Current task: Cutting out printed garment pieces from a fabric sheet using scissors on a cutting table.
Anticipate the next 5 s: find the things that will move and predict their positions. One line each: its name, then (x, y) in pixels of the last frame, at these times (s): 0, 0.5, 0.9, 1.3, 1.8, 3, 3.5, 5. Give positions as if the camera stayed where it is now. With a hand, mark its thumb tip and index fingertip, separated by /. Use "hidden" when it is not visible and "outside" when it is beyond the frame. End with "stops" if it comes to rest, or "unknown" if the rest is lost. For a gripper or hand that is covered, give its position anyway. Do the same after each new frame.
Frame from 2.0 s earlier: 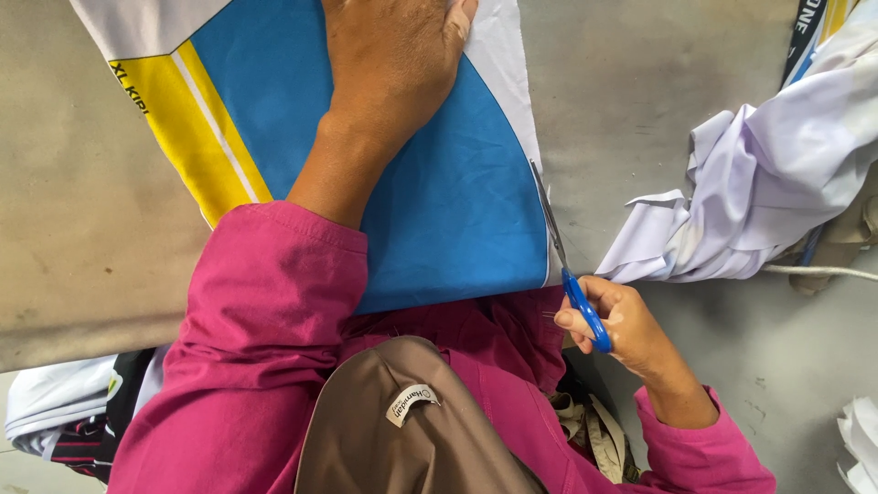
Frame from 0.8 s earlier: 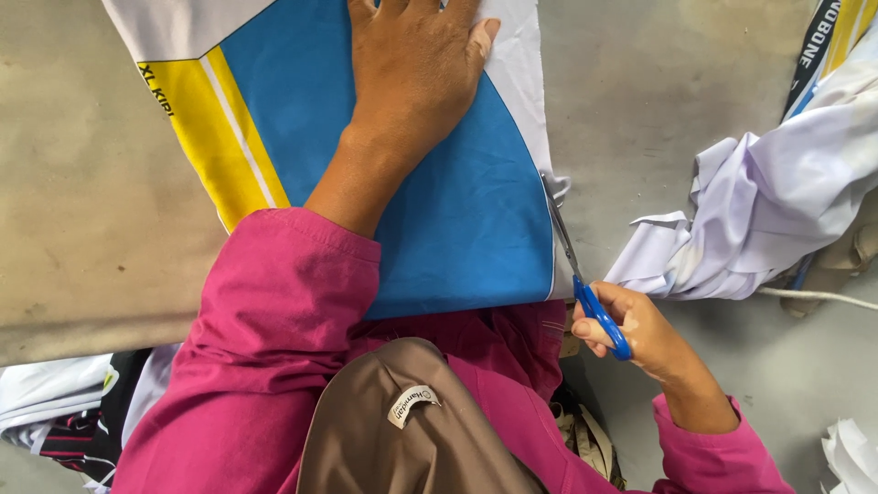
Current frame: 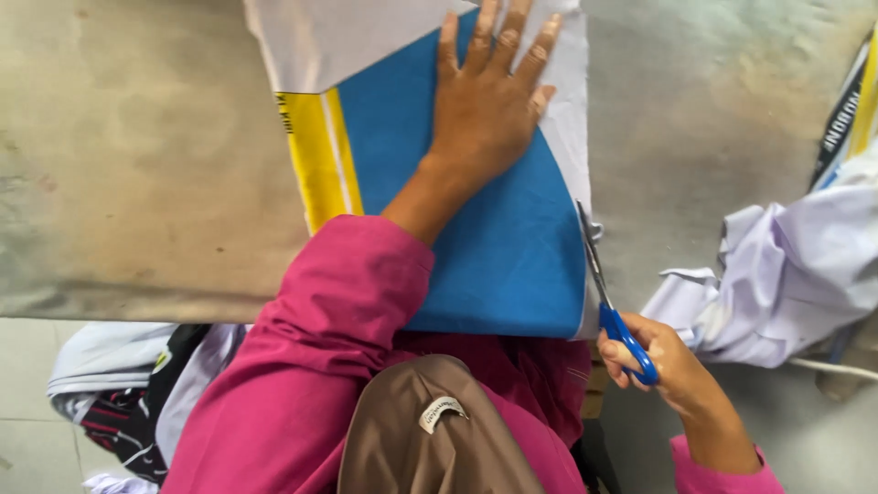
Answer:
blue-handled scissors: (606, 310) (608, 314) (617, 307) (612, 311) (613, 303) (609, 295) (609, 287) (604, 264)
blue and yellow printed fabric piece: (418, 151) (439, 165) (432, 180) (422, 190) (432, 186) (440, 187) (438, 182) (446, 191)
left hand: (551, 85)/(557, 17) (607, 159)/(612, 152) (550, 437)/(542, 420) (573, 406)/(577, 403) (582, 376)/(587, 374) (541, 351)/(573, 334) (535, 346)/(573, 337) (512, 375)/(568, 356)
right hand: (600, 347)/(610, 353) (600, 344)/(610, 355) (602, 334)/(619, 349) (598, 346)/(614, 353) (600, 340)/(616, 346) (593, 329)/(603, 337) (595, 324)/(606, 329) (593, 300)/(609, 305)

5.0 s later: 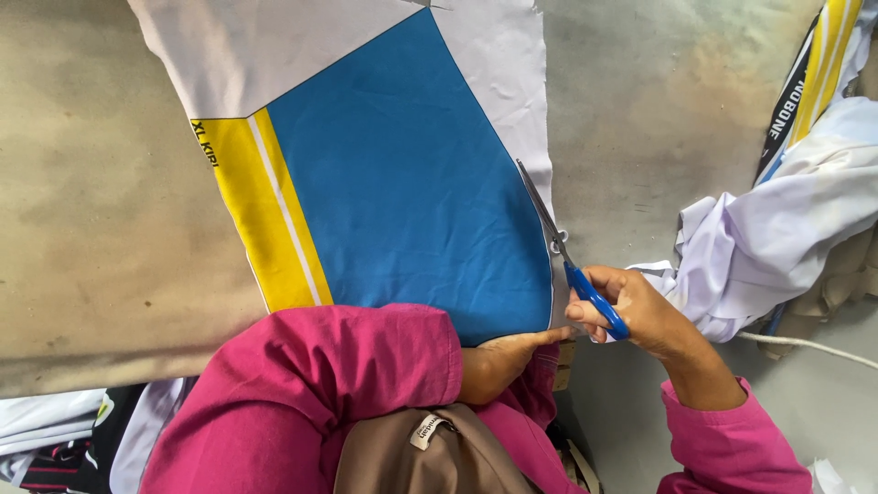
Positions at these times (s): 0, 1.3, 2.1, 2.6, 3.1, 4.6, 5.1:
blue-handled scissors: (572, 272) (567, 242) (560, 228) (556, 221) (549, 208) (532, 185) (529, 179)
left hand: (486, 376)/(539, 351) (481, 389)/(529, 360) (476, 387)/(526, 361) (470, 380)/(530, 361) (535, 295)/(521, 335) (567, 320)/(522, 338) (568, 319)/(530, 340)
right hand: (563, 309)/(579, 313) (553, 278)/(580, 284) (550, 267)/(560, 270) (543, 259)/(564, 263) (538, 249)/(551, 253) (517, 224)/(541, 234) (511, 220)/(529, 228)

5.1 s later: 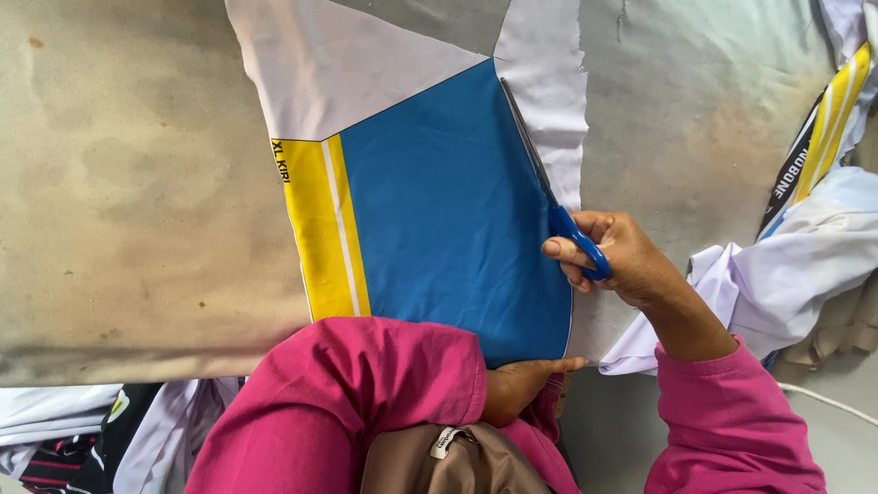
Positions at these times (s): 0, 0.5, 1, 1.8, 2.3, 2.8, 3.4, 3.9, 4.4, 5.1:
blue-handled scissors: (557, 211) (552, 204) (550, 195) (763, 136) stops
blue and yellow printed fabric piece: (444, 217) (444, 216) (445, 216) (430, 196) (439, 236) (453, 299) (424, 320) (447, 389) (437, 399) (828, 221)
white fabric offcut strip: (550, 96) (550, 96) (550, 96) (661, 124) outside hidden hidden hidden hidden hidden
left hand: (582, 348)/(540, 365) (567, 331)/(524, 365) (467, 370)/(534, 391) (545, 395)/(534, 394) (594, 410)/(588, 403) (369, 329)/(372, 320) (489, 388)/(488, 374) (486, 473)/(483, 459) outside (271, 236)/(263, 229)
right hand: (546, 249)/(561, 258) (541, 240)/(565, 253) (537, 229)/(561, 243) (597, 195)/(636, 181) outside (639, 403)/(635, 398) (470, 467)/(478, 464) (524, 368)/(514, 363) (511, 285)/(519, 280) outside

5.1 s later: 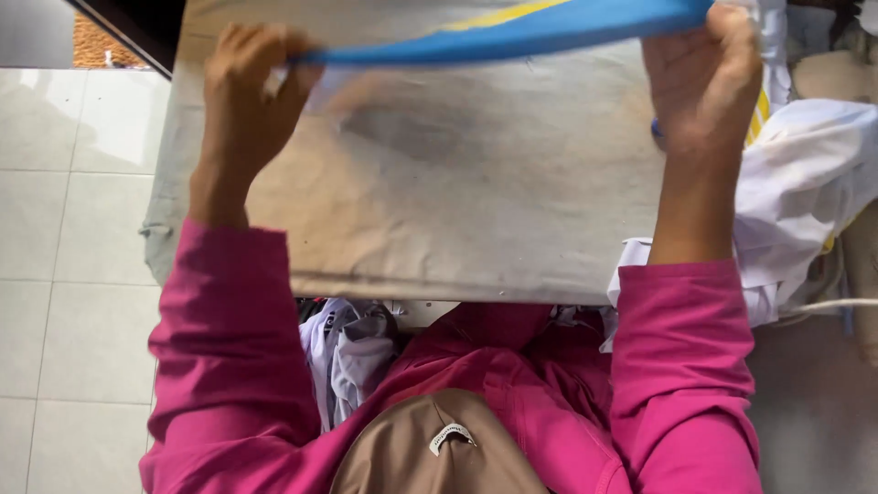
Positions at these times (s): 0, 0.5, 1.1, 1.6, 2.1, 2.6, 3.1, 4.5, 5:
blue-handled scissors: (658, 130) (658, 130) (658, 130) (658, 130) (658, 130) (650, 145) (592, 323) (583, 315) (577, 299)
blue and yellow printed fabric piece: (501, 37) (445, 154) (430, 183) (430, 180) (418, 178) (405, 172) stops
left hand: (313, 65)/(311, 64) (348, 230)/(352, 222) (327, 133)/(308, 122) (308, 127)/(295, 109) (529, 170)/(533, 136) (517, 155)/(517, 120) stops
right hand: (696, 16)/(703, 14) (584, 193)/(591, 175) (573, 146)/(589, 138) (586, 135)/(592, 128) (641, 118)/(682, 100) (651, 167)/(659, 167) (594, 353)/(587, 352) (579, 337)/(585, 348) (572, 317)/(578, 330)

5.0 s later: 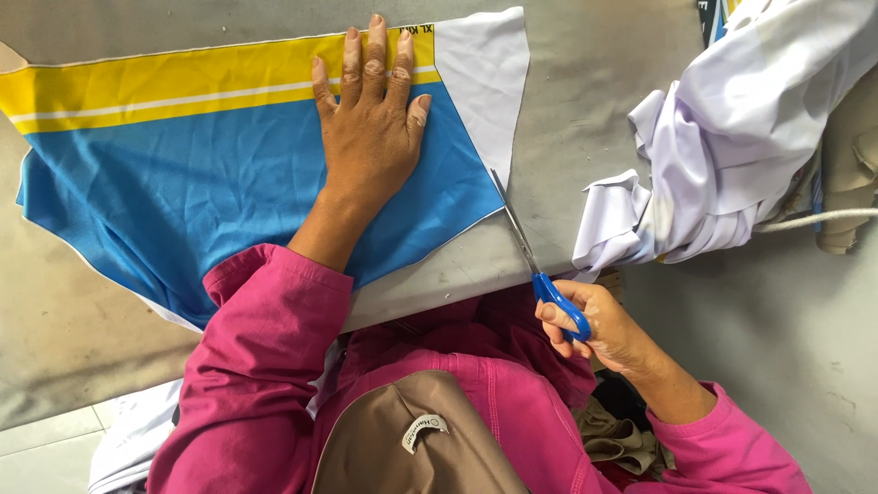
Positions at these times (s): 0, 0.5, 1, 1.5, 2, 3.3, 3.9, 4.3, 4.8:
blue-handled scissors: (540, 280) (540, 284) (528, 263) (525, 253) (521, 245) (503, 217) (493, 205) (492, 200) (487, 193)
right hand: (539, 310)/(546, 320) (539, 312)/(550, 323) (524, 292)/(537, 303) (523, 280)/(528, 294) (514, 276)/(533, 290) (501, 245)/(514, 260) (492, 234)/(507, 249) (490, 227)/(501, 243) (484, 218)/(497, 235)

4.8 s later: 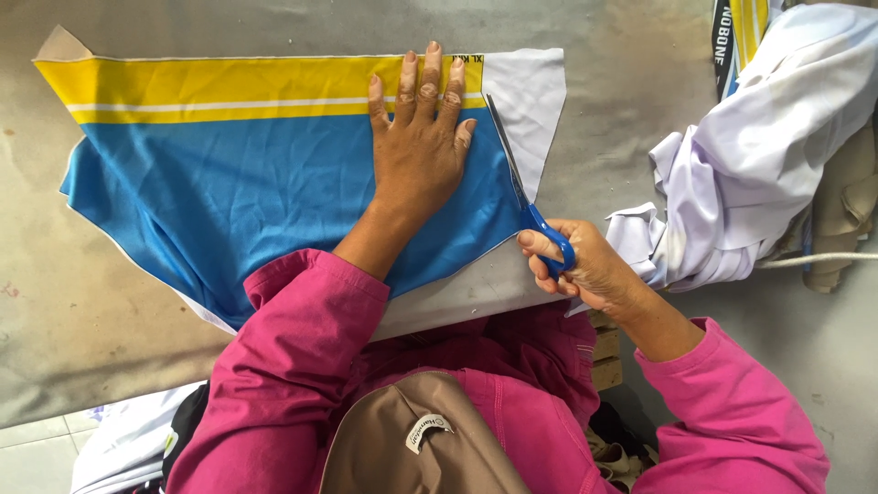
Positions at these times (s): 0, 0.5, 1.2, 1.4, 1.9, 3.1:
blue-handled scissors: (530, 213) (528, 208) (512, 196) (509, 195) (496, 191) (491, 165)
right hand: (521, 236)/(531, 253) (516, 231)/(529, 248) (506, 221)/(508, 244) (497, 219)/(498, 243) (488, 211)/(485, 237) (478, 183)/(475, 211)

